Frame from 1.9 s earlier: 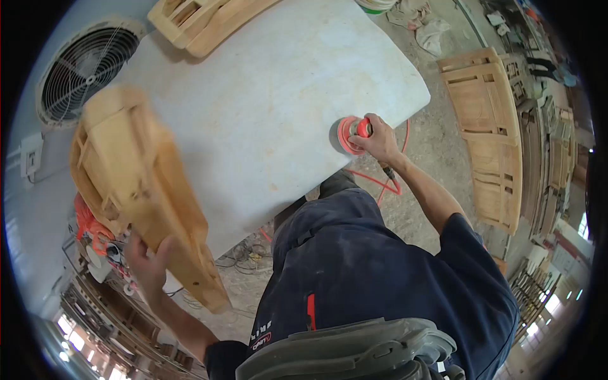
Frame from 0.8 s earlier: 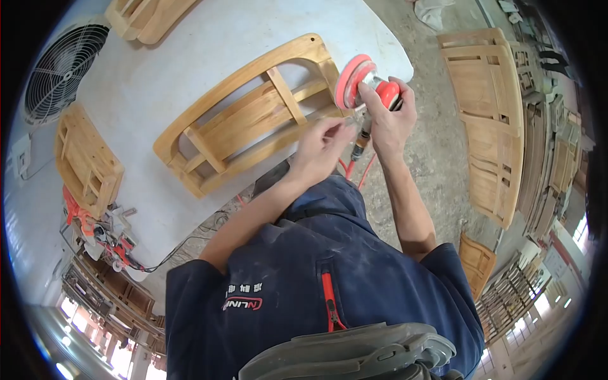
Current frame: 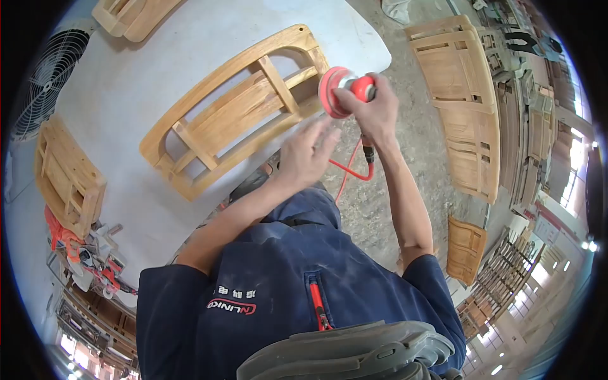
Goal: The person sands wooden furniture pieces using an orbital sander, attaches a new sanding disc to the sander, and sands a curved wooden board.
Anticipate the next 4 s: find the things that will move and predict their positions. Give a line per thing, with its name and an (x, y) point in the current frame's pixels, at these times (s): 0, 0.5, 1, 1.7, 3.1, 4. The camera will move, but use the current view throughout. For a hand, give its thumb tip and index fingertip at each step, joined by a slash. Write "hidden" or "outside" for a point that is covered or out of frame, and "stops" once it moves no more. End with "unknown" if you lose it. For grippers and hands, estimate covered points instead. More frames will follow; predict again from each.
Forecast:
red orbital sander: (346, 91) (326, 56) (322, 58) (343, 103) (333, 69) (378, 115)
left hand: (339, 136)/(329, 118) (348, 84)/(334, 57) (344, 84)/(329, 56) (354, 137)/(352, 105) (303, 118)/(289, 113) (276, 53)/(261, 43)
right hand: (343, 88)/(368, 77) (325, 69)/(344, 59) (320, 68)/(340, 60) (337, 114)/(357, 107) (328, 78)/(341, 56) (375, 121)/(391, 101)

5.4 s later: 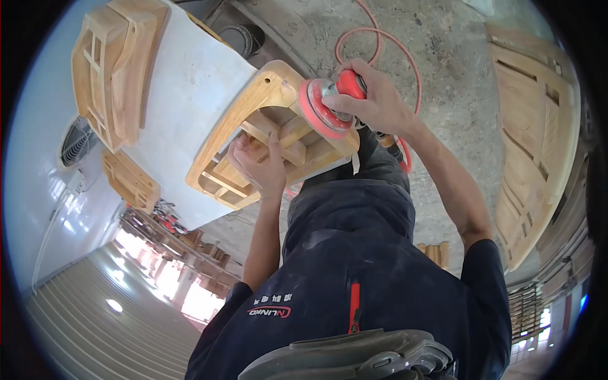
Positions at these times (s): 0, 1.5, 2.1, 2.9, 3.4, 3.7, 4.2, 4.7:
red orbital sander: (333, 102) (317, 71) (332, 96) (289, 54) (294, 59) (334, 109) (335, 138) (351, 104)
left hand: (273, 135)/(243, 134) (258, 116)/(250, 115) (251, 115)/(246, 109) (259, 118)/(253, 126) (260, 115)/(248, 116) (255, 110)/(249, 114) (256, 107)/(249, 116) (253, 105)/(247, 105)
right hand: (327, 103)/(343, 82) (306, 52)/(313, 59) (330, 99)/(341, 80) (276, 53)/(290, 40) (287, 71)/(298, 43) (336, 132)/(328, 87) (338, 159)/(328, 120) (339, 83)/(343, 87)

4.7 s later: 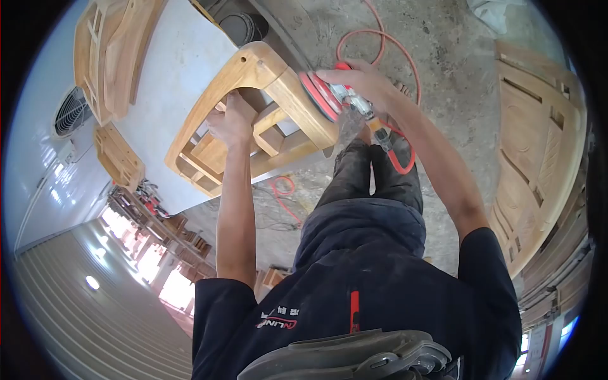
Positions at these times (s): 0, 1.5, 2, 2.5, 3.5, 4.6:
red orbital sander: (333, 93) (324, 142) (267, 188) (302, 176) (281, 174) (221, 206)
curved slatted wooden frame: (237, 131) (231, 139) (222, 158) (231, 140) (228, 146) (224, 159)
left hand: (233, 88)/(228, 87) (232, 90)/(224, 95) (210, 151)/(187, 142) (188, 155)/(163, 151) (182, 160)/(159, 157) (187, 162)/(183, 151)
right hand: (320, 69)/(327, 76) (319, 156)/(333, 120) (271, 195)/(267, 181) (294, 181)/(316, 168) (272, 175)/(292, 169) (219, 207)/(227, 205)

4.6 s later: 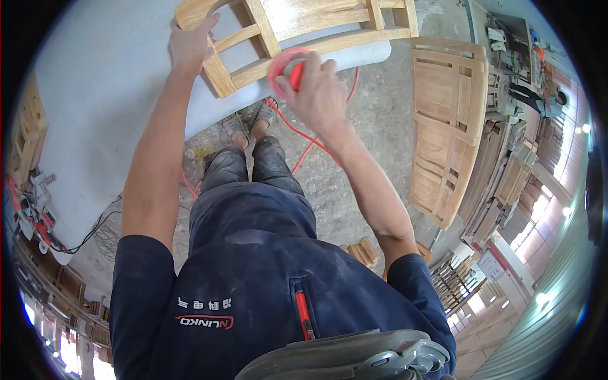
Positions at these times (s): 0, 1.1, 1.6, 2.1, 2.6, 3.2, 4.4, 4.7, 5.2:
red orbital sander: (293, 73) (376, 44) (246, 100) (177, 51) (190, 67) (198, 79) outside outside outside
left hand: (220, 17)/(196, 19) (200, 10)/(207, 24) (194, 14)/(210, 26) (147, 25)/(200, 32) (154, 21)/(205, 31) (156, 20)/(204, 31) (153, 37)/(198, 38) (181, 23)/(199, 35) (177, 24)/(199, 27)
right hand: (280, 80)/(316, 65) (366, 40)/(396, 40) (234, 113)/(263, 89) (165, 57)/(199, 37) (180, 73)/(209, 59) (183, 89)/(215, 74) (178, 2)/outside outside outside

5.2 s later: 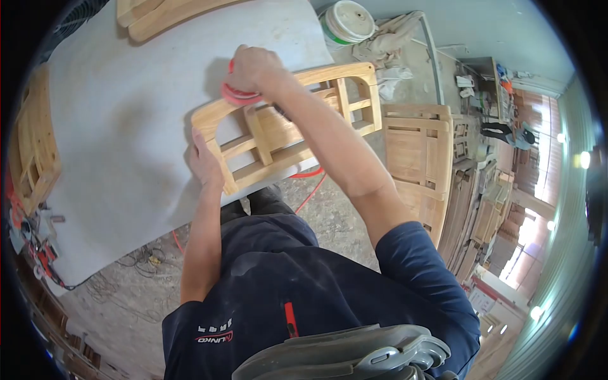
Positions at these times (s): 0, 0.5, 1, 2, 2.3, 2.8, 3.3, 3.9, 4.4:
red orbital sander: (241, 84) (364, 66) (254, 96) (373, 71) (354, 74) (267, 133) (252, 132) (248, 131) (265, 132)
left hand: (194, 131)/(209, 131) (195, 132)/(206, 132) (184, 140)/(199, 140) (197, 130)/(203, 135) (183, 138)/(192, 147) (253, 153)/(239, 137) (271, 157)/(260, 126) (266, 154)/(255, 126) (217, 145)/(208, 144)
right hand: (229, 75)/(245, 59) (361, 61)/(377, 58) (247, 98)/(264, 82) (369, 63)/(390, 64) (345, 72)/(369, 66) (263, 143)/(277, 115) (252, 144)/(270, 127) (253, 142)/(265, 127) (256, 143)/(273, 116)

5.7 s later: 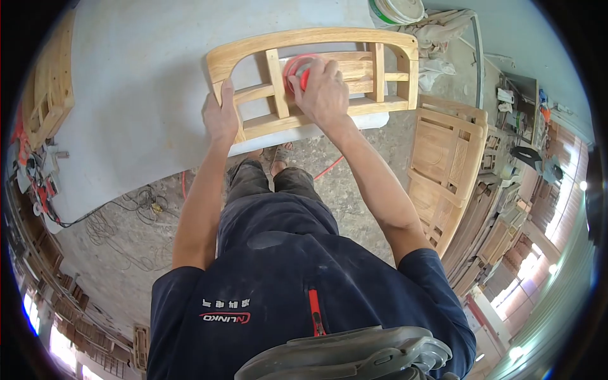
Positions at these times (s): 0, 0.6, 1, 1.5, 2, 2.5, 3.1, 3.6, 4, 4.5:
red orbital sander: (303, 75) (354, 72) (310, 81) (343, 69) (348, 62) (326, 71) (304, 61) (351, 66) (349, 70) (333, 84)
left hand: (227, 84)/(224, 91) (227, 81)/(225, 85) (228, 82)/(228, 84) (224, 89)/(220, 97) (225, 89)/(226, 103) (224, 89)/(219, 96) (335, 100)/(318, 59) (361, 100)/(365, 67) (361, 103)/(367, 72) (219, 64)/(206, 65)
right hand: (293, 80)/(315, 69) (344, 71)/(368, 69) (300, 88)/(327, 79) (330, 70)/(359, 62) (338, 58)/(369, 57) (310, 79)/(339, 64) (298, 82)/(314, 59) (336, 77)/(360, 69) (335, 83)/(354, 74) (331, 77)/(339, 78)

